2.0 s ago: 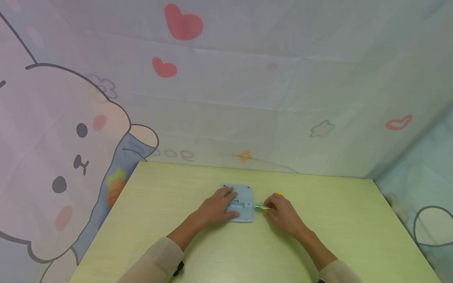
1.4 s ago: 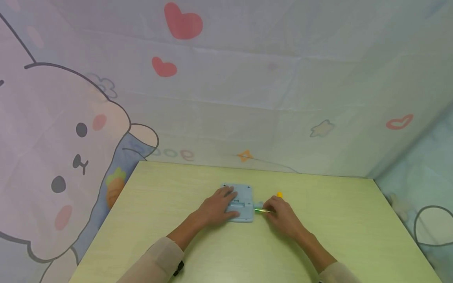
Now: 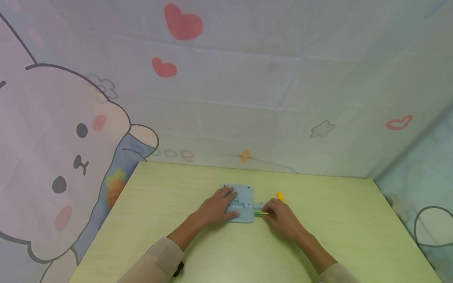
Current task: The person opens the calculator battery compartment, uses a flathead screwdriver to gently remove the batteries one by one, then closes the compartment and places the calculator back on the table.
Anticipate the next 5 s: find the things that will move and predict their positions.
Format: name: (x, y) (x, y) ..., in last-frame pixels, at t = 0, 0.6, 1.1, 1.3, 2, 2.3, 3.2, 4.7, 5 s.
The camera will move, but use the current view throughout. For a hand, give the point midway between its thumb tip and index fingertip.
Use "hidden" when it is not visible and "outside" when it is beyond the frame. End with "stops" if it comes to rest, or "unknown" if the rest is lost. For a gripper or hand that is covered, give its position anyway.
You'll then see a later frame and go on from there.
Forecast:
right hand: (259, 210) (259, 210) (260, 210) (260, 210) (260, 211) (260, 211) (260, 211) (259, 202) (259, 200)

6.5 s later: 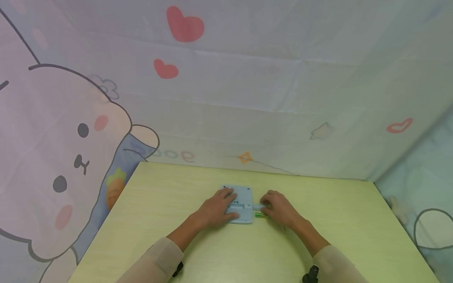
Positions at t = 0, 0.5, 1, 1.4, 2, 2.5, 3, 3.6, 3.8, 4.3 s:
light blue battery cover: (259, 207) (260, 206) (260, 206) (260, 205) (260, 205) (260, 203) (260, 202) (255, 201) (254, 201) (251, 200)
right hand: (257, 202) (257, 202) (257, 202) (257, 202) (257, 202) (258, 200) (257, 199) (253, 197) (251, 197) (248, 198)

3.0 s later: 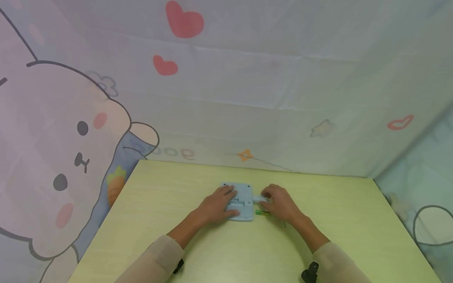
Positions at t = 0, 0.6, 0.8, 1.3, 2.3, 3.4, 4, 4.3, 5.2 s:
light blue battery cover: (260, 200) (256, 198) (254, 198) (251, 198) (241, 199) (235, 201) stops
right hand: (257, 196) (253, 195) (252, 195) (248, 195) (240, 197) (235, 198) stops

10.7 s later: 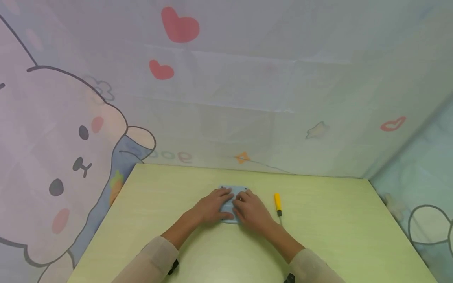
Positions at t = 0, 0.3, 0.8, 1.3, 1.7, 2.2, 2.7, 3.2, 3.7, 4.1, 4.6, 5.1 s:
left hand: (231, 201) (231, 201) (231, 201) (228, 201) (221, 203) (216, 205) stops
right hand: (232, 202) (231, 202) (232, 204) (240, 201) (245, 203) stops

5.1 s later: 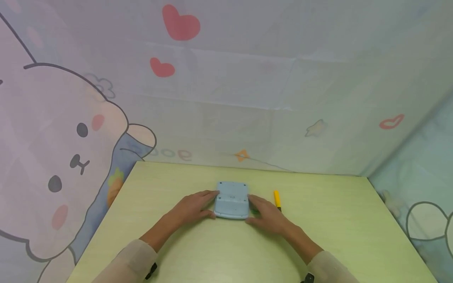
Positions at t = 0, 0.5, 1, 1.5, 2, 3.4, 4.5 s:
light blue calculator: (233, 200) (233, 201) (234, 199) (236, 196) (237, 189) (238, 184) (238, 180)
light blue battery cover: (232, 202) (232, 201) (234, 197) (235, 191) hidden hidden hidden
left hand: (217, 200) (216, 200) (217, 196) (218, 192) (218, 185) (220, 178) (222, 174)
right hand: (245, 203) (245, 203) (248, 200) (248, 195) (250, 187) (251, 182) (251, 178)

